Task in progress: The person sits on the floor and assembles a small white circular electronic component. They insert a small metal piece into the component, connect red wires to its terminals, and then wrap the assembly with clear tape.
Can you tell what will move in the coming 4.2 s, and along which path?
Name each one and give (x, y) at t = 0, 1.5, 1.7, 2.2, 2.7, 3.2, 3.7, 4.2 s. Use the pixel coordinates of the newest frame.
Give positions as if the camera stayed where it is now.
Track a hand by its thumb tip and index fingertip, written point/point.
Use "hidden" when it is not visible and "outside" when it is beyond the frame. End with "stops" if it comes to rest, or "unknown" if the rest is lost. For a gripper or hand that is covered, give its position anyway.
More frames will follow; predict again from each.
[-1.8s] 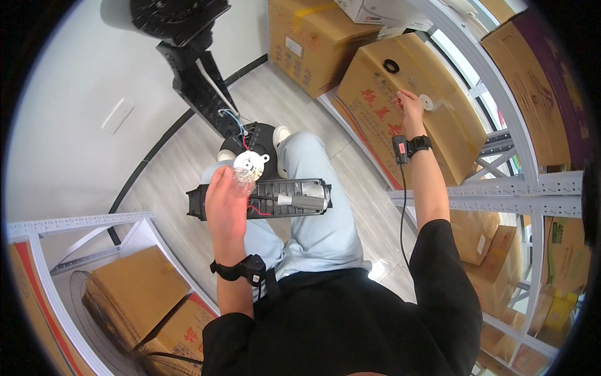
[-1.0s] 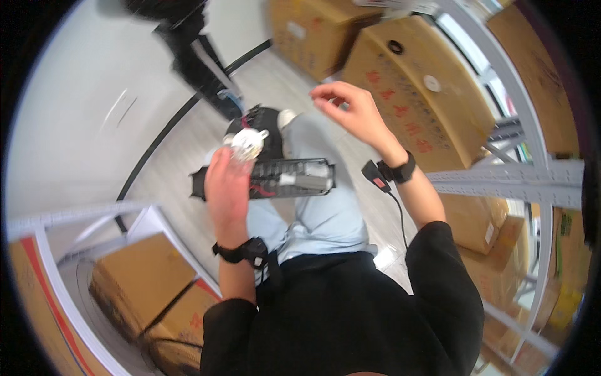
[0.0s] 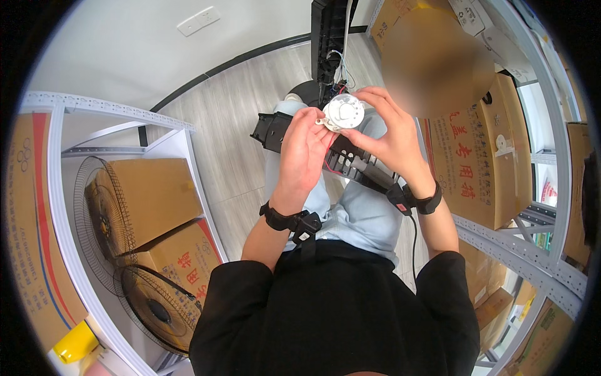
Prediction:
clear round plastic cover: (347, 110) (345, 113) (376, 98) (343, 115) stops
left hand: (309, 111)/(319, 111) (318, 114)/(327, 101) (319, 115)/(327, 100) (322, 116)/(328, 97) (323, 115)/(330, 100) (326, 115)/(332, 98) (327, 116)/(332, 95) (344, 120)/(337, 95)
right hand: (349, 132)/(357, 98) (348, 134)/(353, 94) (372, 120)/(377, 80) (354, 134)/(352, 98) (356, 135)/(349, 99) (354, 135)/(352, 97) (352, 135)/(351, 96) (347, 136)/(350, 98)

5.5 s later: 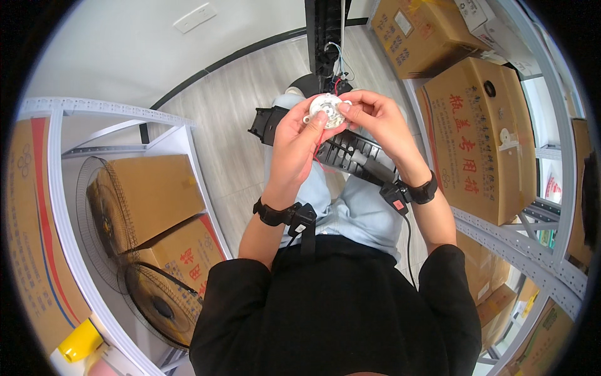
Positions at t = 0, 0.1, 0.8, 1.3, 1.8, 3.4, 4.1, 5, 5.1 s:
left hand: (322, 111)/(328, 95) (319, 113)/(327, 97) (307, 112)/(318, 102) (314, 112)/(315, 94) (306, 107)/(311, 93) (316, 124)/(309, 102) (307, 109)/(306, 86) (321, 120)/(319, 104) (321, 120)/(319, 104)
right hand: (342, 106)/(336, 101) (340, 108)/(335, 104) (327, 108)/(333, 121) (332, 105)/(331, 113) (333, 101)/(332, 110) (335, 112)/(332, 100) (344, 105)/(326, 88) (342, 104)/(329, 114) (344, 104)/(331, 113)

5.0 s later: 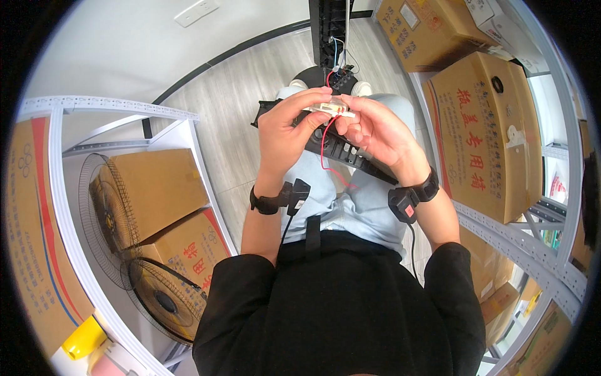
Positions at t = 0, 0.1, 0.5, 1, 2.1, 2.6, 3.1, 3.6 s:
white round timer mechanism with red wires: (331, 109) (331, 109) (331, 110) (327, 100) (308, 106) (274, 98) stops
clear round plastic cover: (332, 103) (333, 103) (333, 104) (327, 99) (309, 108) (274, 97) stops
gray and white electric screwdriver: hidden hidden hidden hidden hidden (378, 158) (372, 151) (352, 142)
left hand: (327, 113)/(325, 96) (327, 113)/(324, 96) (326, 115)/(325, 98) (308, 103)/(311, 86) (305, 113)/(299, 94) (271, 98)/(272, 89) (273, 97)/(242, 85) (275, 98)/(264, 89)
right hand: (349, 96)/(335, 107) (351, 97)/(337, 105) (350, 97)/(332, 97) (341, 107)/(332, 86) (329, 115)/(327, 100) (384, 170)/(390, 156) (379, 164)/(388, 147) (358, 156)/(366, 138)

